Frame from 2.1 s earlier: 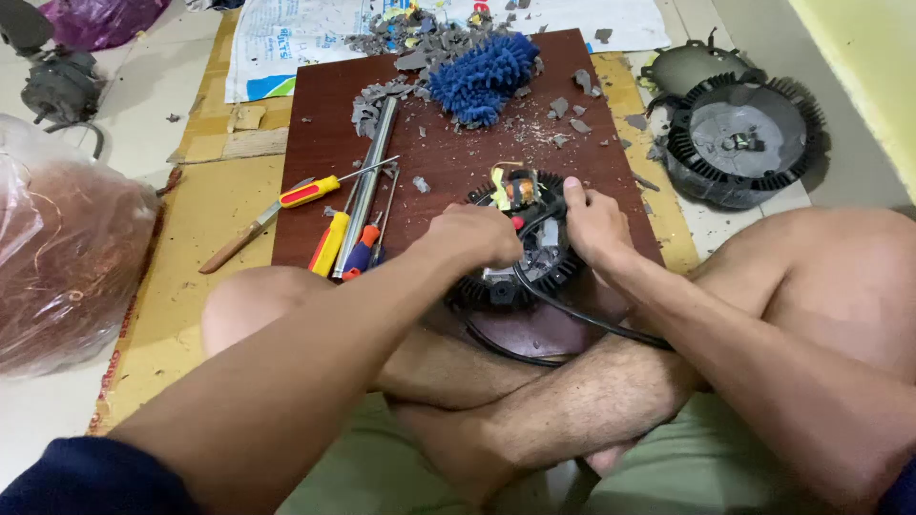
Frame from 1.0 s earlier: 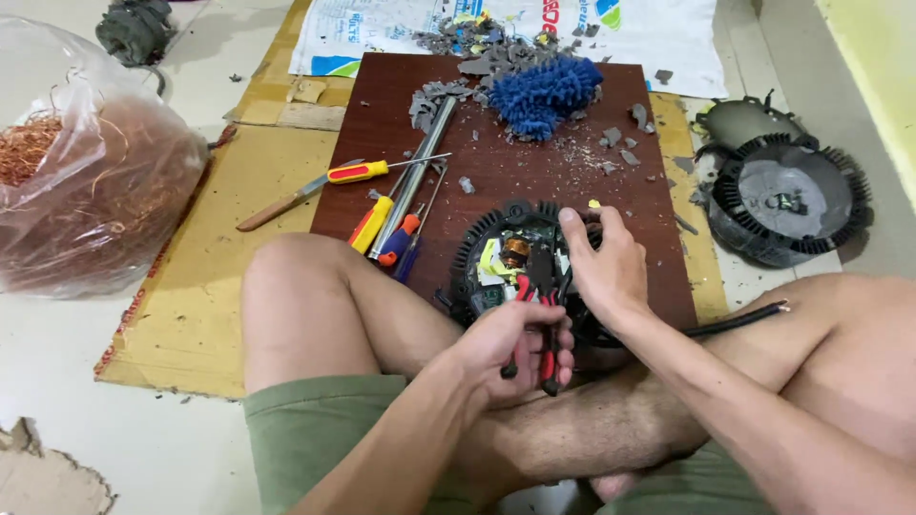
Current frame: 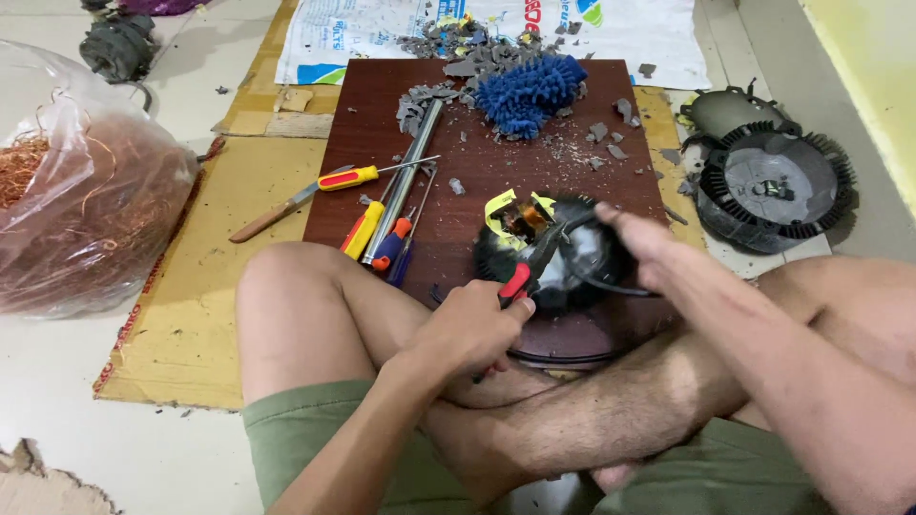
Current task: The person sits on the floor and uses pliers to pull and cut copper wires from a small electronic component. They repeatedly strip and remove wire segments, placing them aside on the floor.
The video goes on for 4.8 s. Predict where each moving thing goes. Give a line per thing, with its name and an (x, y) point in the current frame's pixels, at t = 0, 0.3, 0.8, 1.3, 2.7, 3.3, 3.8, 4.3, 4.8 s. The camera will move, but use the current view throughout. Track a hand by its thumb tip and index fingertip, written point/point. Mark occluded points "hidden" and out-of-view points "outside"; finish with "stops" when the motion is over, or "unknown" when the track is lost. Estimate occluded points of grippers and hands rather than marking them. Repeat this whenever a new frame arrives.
red and black pliers: (521, 278) (524, 281) (543, 291) (477, 238) (463, 243) stops
black finned round housing with cable: (561, 255) (610, 191) (629, 177) stops
small copper coil transformer with yellow tape: (518, 217) (527, 223) (586, 235) (573, 253) (529, 291) (529, 284) (524, 281) stops
left hand: (535, 309)/(522, 345) (524, 308)/(507, 322) (524, 316)/(516, 310) (477, 258)/(458, 253) (539, 306)/(529, 278) (532, 302)/(513, 277) (534, 297)/(513, 274) (532, 296)/(511, 280) (521, 279)/(507, 273)
right hand: (586, 205)/(587, 232) (650, 150)/(686, 147) (591, 217)/(592, 240) (585, 229)/(567, 263) (554, 265)/(548, 278) (550, 273)/(546, 268) (547, 292)/(537, 268) (550, 291)/(547, 283) (544, 289)/(541, 273)

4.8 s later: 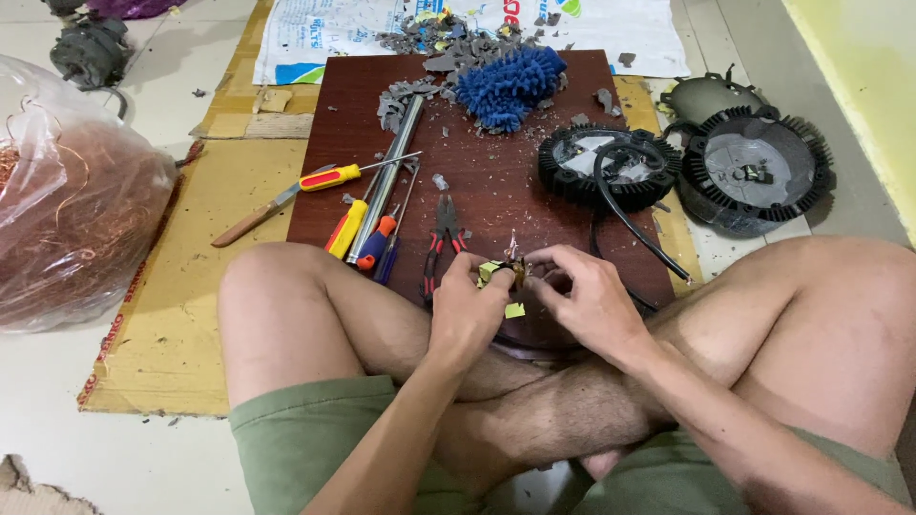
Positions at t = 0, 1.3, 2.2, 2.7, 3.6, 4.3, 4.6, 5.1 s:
small copper coil transformer with yellow tape: (505, 278) (517, 294) (511, 268) (517, 277) (514, 267) (528, 289) (473, 248) (515, 254)
left hand: (504, 272)/(492, 266) (508, 273)/(505, 291) (529, 259)/(508, 259) (533, 278)/(511, 265) (493, 246)/(505, 261) (507, 269)/(519, 284) (455, 246)/(480, 252) (494, 232)/(507, 252)
right hand: (527, 281)/(524, 265) (525, 288)/(524, 277) (537, 266)/(532, 249) (540, 278)/(540, 267) (562, 258)/(554, 273) (540, 269)/(539, 288) (570, 255)/(560, 278) (559, 239)/(568, 245)

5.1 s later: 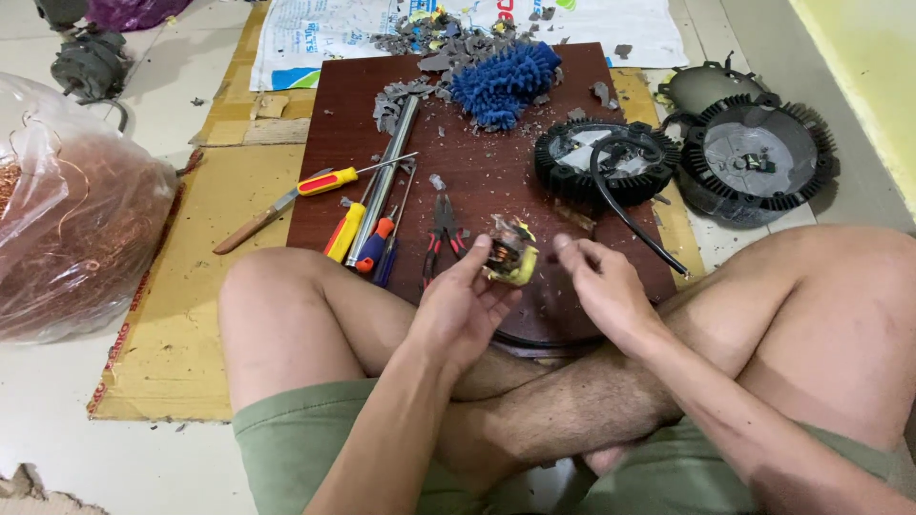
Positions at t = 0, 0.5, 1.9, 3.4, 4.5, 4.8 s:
small copper coil transformer with yellow tape: (510, 253) (529, 276) (520, 302) (518, 279) (527, 277) (516, 289)
left hand: (487, 232)/(503, 252) (546, 283)/(515, 269) (522, 283)/(519, 289) (505, 252)/(528, 266) (534, 288)/(539, 258) (532, 286)/(541, 265)
right hand: (554, 237)/(565, 243) (547, 256)/(538, 254) (540, 287)/(521, 281) (553, 253)/(541, 256) (534, 269)/(527, 242) (528, 289)/(519, 262)

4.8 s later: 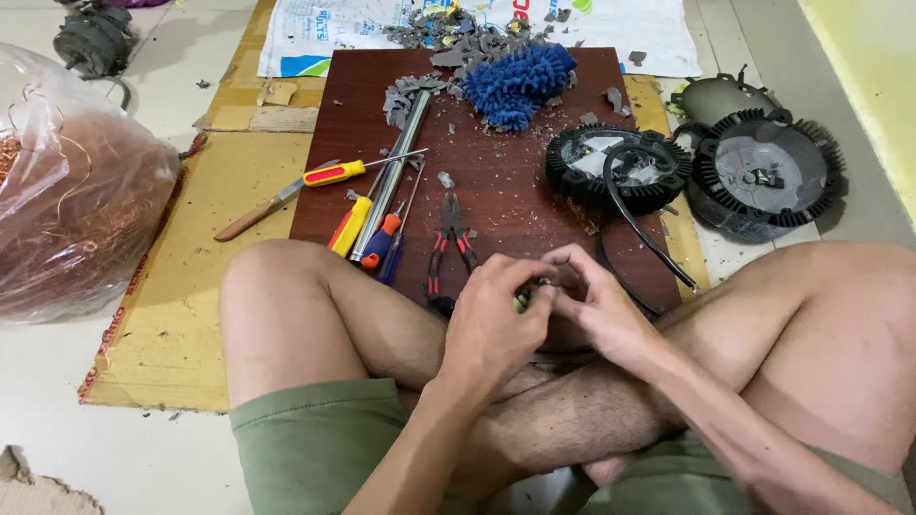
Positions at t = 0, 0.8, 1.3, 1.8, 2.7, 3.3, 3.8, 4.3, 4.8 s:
small copper coil transformer with yellow tape: (528, 293) (565, 298) (567, 304) (553, 310) (541, 331) (524, 285) (526, 326) (505, 323) (508, 297)
left hand: (546, 291)/(555, 270) (542, 267)/(550, 265) (534, 253)/(542, 255) (518, 244)/(521, 251) (489, 281)/(488, 273) (549, 297)/(533, 285) (543, 342)/(530, 343) (504, 306)/(514, 322) (502, 291)/(512, 313)
right hand: (539, 293)/(531, 266) (585, 270)/(570, 263) (580, 271)/(590, 262) (565, 282)/(560, 283) (542, 287)/(534, 304) (533, 262)/(528, 274) (549, 309)/(510, 263) (541, 322)/(512, 313) (544, 299)/(538, 311)

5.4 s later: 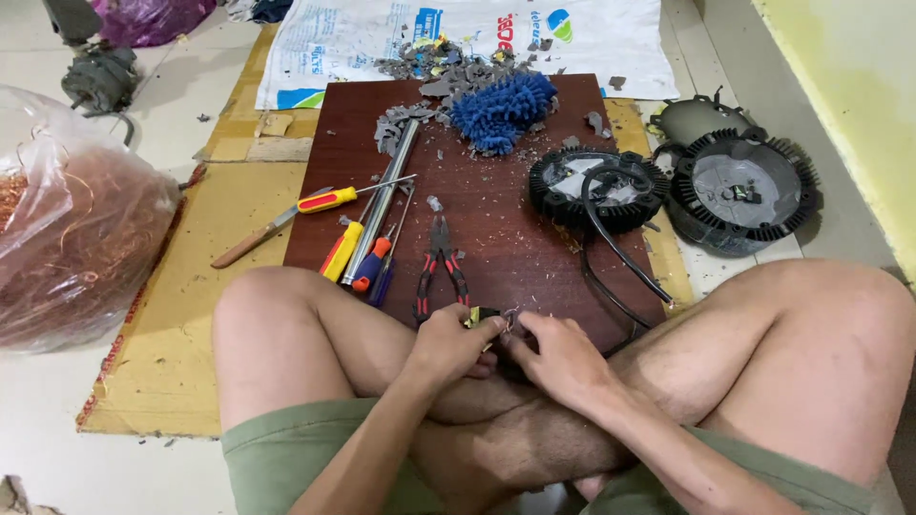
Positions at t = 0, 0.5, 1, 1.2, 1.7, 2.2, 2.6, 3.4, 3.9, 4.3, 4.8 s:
small copper coil transformer with yellow tape: (490, 323) (486, 324) (488, 324) (496, 332) (497, 347) (488, 331) (480, 317) stops
left hand: (506, 322)/(478, 319) (494, 326)/(473, 323) (502, 329)/(481, 332) (503, 339)/(489, 326) (505, 357)/(499, 336) (500, 335)/(488, 331) (504, 317)/(495, 308) (495, 312)/(490, 302) (492, 327)/(475, 289) (491, 333)/(484, 299) (494, 335)/(483, 306)
right hand: (509, 338)/(523, 345) (516, 339)/(517, 339) (509, 331)/(503, 308) (525, 340)/(534, 337) (516, 348)/(527, 355) (534, 281)/(529, 264) (516, 327)/(518, 298) (511, 332)/(513, 314) (510, 314)/(526, 309) (516, 308)/(527, 310) (509, 323)/(528, 323)

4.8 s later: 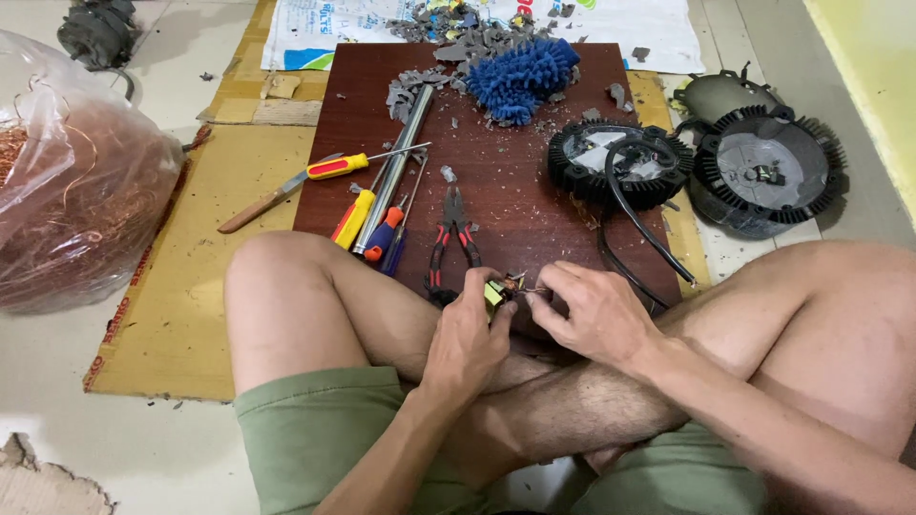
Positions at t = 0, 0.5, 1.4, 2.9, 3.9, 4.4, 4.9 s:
small copper coil transformer with yellow tape: (501, 292) (505, 286) (494, 288) (519, 329) (513, 294) (532, 280) (517, 282)
left hand: (510, 309)/(500, 279) (515, 303)/(502, 277) (515, 301)/(505, 273) (506, 344)/(519, 322) (514, 273)/(518, 295) (530, 258)/(537, 285) (504, 268)/(525, 293)
right hand: (528, 297)/(547, 298) (530, 288)/(561, 305) (553, 255)/(559, 236) (538, 298)/(539, 298) (517, 279)/(516, 282) (544, 263)/(537, 288) (541, 259)/(531, 274)

